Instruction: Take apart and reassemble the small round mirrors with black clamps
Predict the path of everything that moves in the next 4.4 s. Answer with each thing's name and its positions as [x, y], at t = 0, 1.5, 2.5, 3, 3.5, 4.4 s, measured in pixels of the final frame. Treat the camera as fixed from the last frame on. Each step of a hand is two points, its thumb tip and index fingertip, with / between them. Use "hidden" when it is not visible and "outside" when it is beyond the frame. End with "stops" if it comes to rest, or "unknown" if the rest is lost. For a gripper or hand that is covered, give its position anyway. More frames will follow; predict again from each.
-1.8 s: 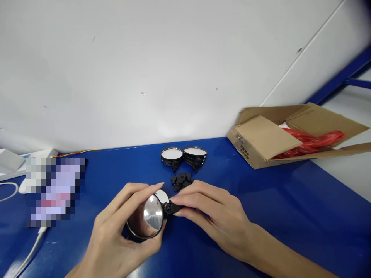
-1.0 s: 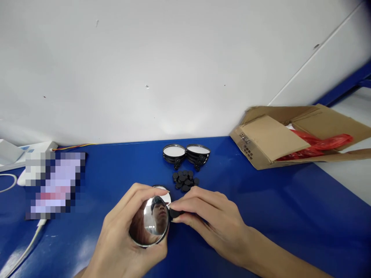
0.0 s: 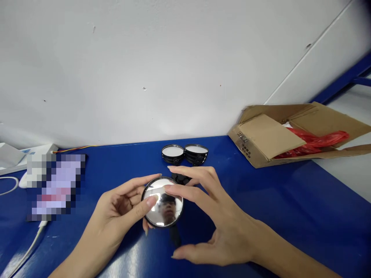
small round mirror with black rim: [162, 202] [172, 228] stops
small round mirror with black rim: hidden [145, 193] [146, 193] [146, 190] [144, 198] [152, 206]
small black plastic clamp: [175, 239] [177, 265] stops
small black plastic clamp: hidden hidden [183, 177] [183, 179] [179, 198] [177, 204]
left hand: [158, 196]/[159, 178] [154, 197]/[148, 172] [157, 200]/[149, 172] [158, 198]/[147, 171] [160, 204]/[144, 174] [163, 215]/[161, 188]
right hand: [172, 254]/[168, 191] outside/[162, 219] [186, 180]/[179, 174] [185, 178]/[180, 176] [179, 203]/[176, 194] [177, 206]/[172, 199]

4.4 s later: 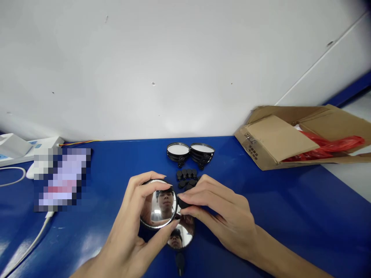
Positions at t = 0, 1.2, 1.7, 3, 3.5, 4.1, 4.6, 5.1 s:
small round mirror with black rim: [158, 204] [173, 203] [180, 209] [177, 229] [179, 223] [177, 226] [178, 222] [178, 223]
small round mirror with black rim: hidden [155, 185] [155, 185] [153, 192] stops
small black plastic clamp: [184, 203] [173, 238] [181, 245] [179, 266] [180, 260] [180, 265] [180, 259] [180, 259]
left hand: [168, 213]/[167, 186] [162, 191]/[163, 175] [167, 196]/[162, 175] [156, 193]/[154, 169] [154, 197]/[153, 171] stops
right hand: [184, 205]/[180, 198] [176, 240]/[175, 186] [183, 252]/[169, 197] outside/[168, 219] outside/[171, 218] outside/[168, 219] stops

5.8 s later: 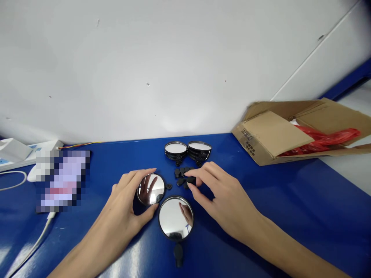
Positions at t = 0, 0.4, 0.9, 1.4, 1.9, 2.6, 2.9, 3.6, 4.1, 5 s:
small round mirror with black rim: [151, 190] [148, 188] [141, 187] [148, 209] [152, 218] [164, 195] [161, 193] [178, 224] [178, 221] [169, 210]
small black plastic clamp: [191, 180] [192, 188] [192, 189] [183, 202] [183, 210] [189, 210] [183, 216] [188, 264] [182, 258] [167, 240]
left hand: [152, 199]/[156, 172] [152, 196]/[157, 170] [151, 193]/[153, 167] [155, 218]/[165, 188] [161, 229]/[168, 204] [173, 206]/[160, 170] [161, 186]/[156, 169] [157, 189]/[149, 165] [164, 270]/[163, 183] [163, 249]/[162, 172]
right hand: [194, 181]/[187, 178] [192, 187]/[189, 188] [191, 190]/[190, 188] [184, 207]/[178, 200] [181, 217]/[176, 208] [187, 206]/[185, 206] [179, 235]/[182, 204] outside/[168, 200] outside/[169, 209] [179, 220]/[168, 199]

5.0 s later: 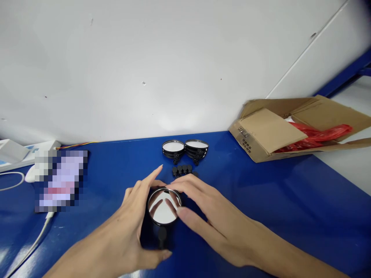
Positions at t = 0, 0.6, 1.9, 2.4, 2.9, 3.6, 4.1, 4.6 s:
small round mirror with black rim: [165, 206] [146, 205] [143, 206] [144, 209] stops
small round mirror with black rim: [197, 144] [197, 144] [196, 143] [187, 146] [170, 169] [142, 179] [138, 184] [141, 186]
small black plastic clamp: [162, 235] [141, 234] [138, 235] [140, 239] stops
small black plastic clamp: hidden hidden [194, 176] [194, 176] hidden hidden [200, 178] [178, 189]
left hand: [161, 244]/[159, 170] [144, 243]/[152, 169] [142, 246]/[147, 167] unknown
right hand: [175, 216]/[165, 195] [200, 167]/[194, 170] [207, 147]/[201, 145] [205, 157]/[197, 155] [188, 184]/[184, 183] [192, 173]/[195, 172] [200, 181]/[201, 178] [183, 193]/[173, 188]

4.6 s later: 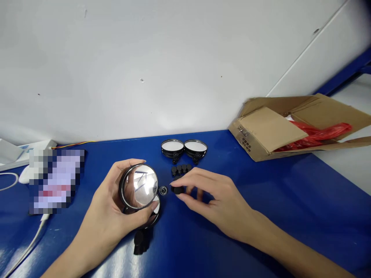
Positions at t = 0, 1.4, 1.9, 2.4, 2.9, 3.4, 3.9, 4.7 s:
small round mirror with black rim: [139, 187] [146, 191] [149, 196] [158, 183] [161, 199] [171, 199] [182, 206] [179, 205]
small black plastic clamp: [177, 189] [176, 197] [178, 202] [176, 207] [165, 236] [171, 236] [181, 238] [179, 235]
left hand: [161, 204]/[142, 165] [169, 201]/[148, 166] [173, 209]/[152, 169] [152, 185]/[149, 162] [153, 193]/[153, 169] [151, 189]/[149, 166] [141, 178]/[138, 165] [145, 181]/[140, 168]
right hand: [182, 193]/[172, 189] [178, 199]/[171, 191] [173, 206]/[172, 199] [169, 214]/[178, 198] [169, 250]/[164, 173] [171, 239]/[166, 175] [183, 255]/[171, 192] [179, 257]/[165, 193]

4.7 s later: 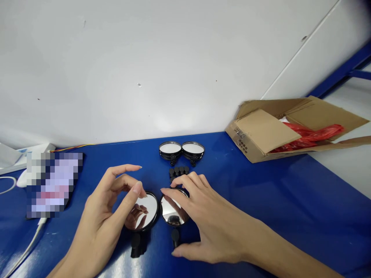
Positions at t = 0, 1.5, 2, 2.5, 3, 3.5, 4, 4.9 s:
small round mirror with black rim: [193, 148] [185, 148] [146, 189] [131, 179] [135, 183] [136, 191] [137, 195] hidden
small black plastic clamp: hidden hidden hidden [185, 178] [185, 178] [177, 193] [173, 199] [177, 196]
left hand: [142, 183]/[137, 170] [142, 185]/[137, 166] [155, 201]/[145, 160] [138, 177]/[130, 158] [155, 204]/[139, 159] [162, 205]/[138, 166] [161, 194]/[148, 175] unknown
right hand: [176, 259]/[162, 195] [193, 171]/[185, 170] [170, 216]/[157, 218] [194, 165]/[190, 167] [188, 182]/[183, 178] [178, 195]/[177, 191] [174, 201]/[170, 197] [176, 195]/[176, 195]

